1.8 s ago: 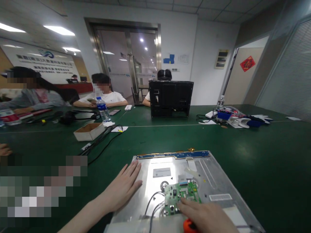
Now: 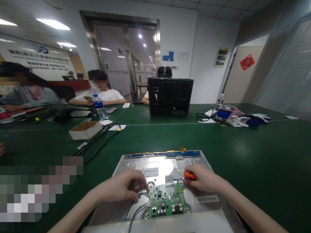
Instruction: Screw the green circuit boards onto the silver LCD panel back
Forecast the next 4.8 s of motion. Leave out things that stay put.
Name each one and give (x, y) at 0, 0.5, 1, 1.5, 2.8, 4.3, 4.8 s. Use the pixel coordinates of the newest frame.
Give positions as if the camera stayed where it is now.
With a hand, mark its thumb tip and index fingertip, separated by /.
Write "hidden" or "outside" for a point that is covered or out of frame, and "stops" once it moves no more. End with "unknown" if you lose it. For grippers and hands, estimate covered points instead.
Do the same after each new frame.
orange and black screwdriver: (190, 175) (191, 170) (178, 166) (156, 167) (190, 207) (194, 191) (193, 193)
left hand: (137, 203)/(143, 192) (141, 201)/(142, 195) (142, 202)/(142, 203) (144, 186)/(143, 188) (146, 193)/(152, 190) (143, 206)/(149, 190) (144, 213)/(147, 196)
right hand: (189, 183)/(188, 182) (189, 176)/(187, 174) (179, 174)/(180, 174) (155, 176)/(156, 174) (186, 199)/(177, 192) (189, 215)/(180, 184) (188, 216)/(178, 186)

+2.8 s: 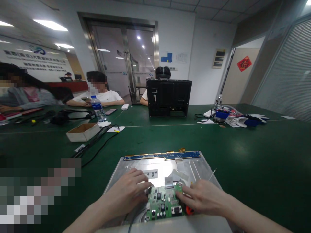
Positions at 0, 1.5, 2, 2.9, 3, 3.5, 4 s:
orange and black screwdriver: (190, 208) (194, 192) (193, 194) (192, 194) (192, 194) (193, 195) (202, 167)
left hand: (145, 196)/(152, 192) (142, 208)/(148, 191) (143, 216)/(146, 198) (145, 223)/(151, 197) (146, 224)/(152, 196) (146, 225)/(153, 194) (143, 174)/(146, 169)
right hand: (185, 201)/(177, 193) (189, 217)/(180, 185) (187, 218)/(178, 187) (188, 217)/(180, 188) (188, 217)/(181, 188) (188, 218)/(180, 189) (198, 167)/(194, 159)

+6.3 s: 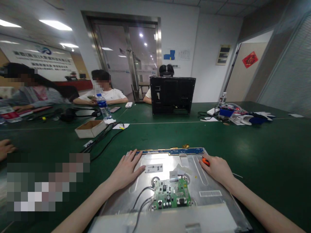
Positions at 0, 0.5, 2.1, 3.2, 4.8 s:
orange and black screwdriver: (206, 162) (206, 161) (188, 151) (166, 157) (166, 157)
left hand: (144, 165)/(141, 153) (143, 166)/(141, 154) (157, 180)/(156, 185) (155, 182)/(156, 185) unknown
right hand: (201, 160)/(203, 161) (201, 160)/(203, 161) (188, 140)/(185, 151) (162, 166)/(166, 147) (163, 165)/(166, 146)

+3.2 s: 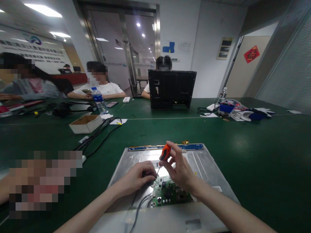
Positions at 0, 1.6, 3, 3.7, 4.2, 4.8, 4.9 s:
orange and black screwdriver: (165, 154) (165, 154) (166, 153) (163, 154) (157, 153) stops
right hand: (161, 163)/(166, 144) (163, 161)/(166, 142) (162, 161)/(167, 141) (161, 162)/(165, 143) (155, 161)/(153, 142) stops

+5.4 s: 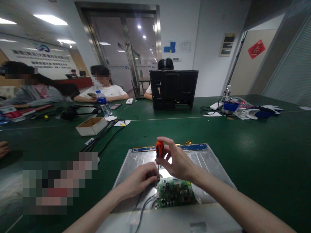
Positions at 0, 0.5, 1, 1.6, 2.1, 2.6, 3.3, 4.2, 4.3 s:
right hand: (157, 161)/(156, 140) (158, 160)/(156, 141) (157, 162)/(155, 143) (155, 165)/(152, 146) (160, 164)/(151, 146) stops

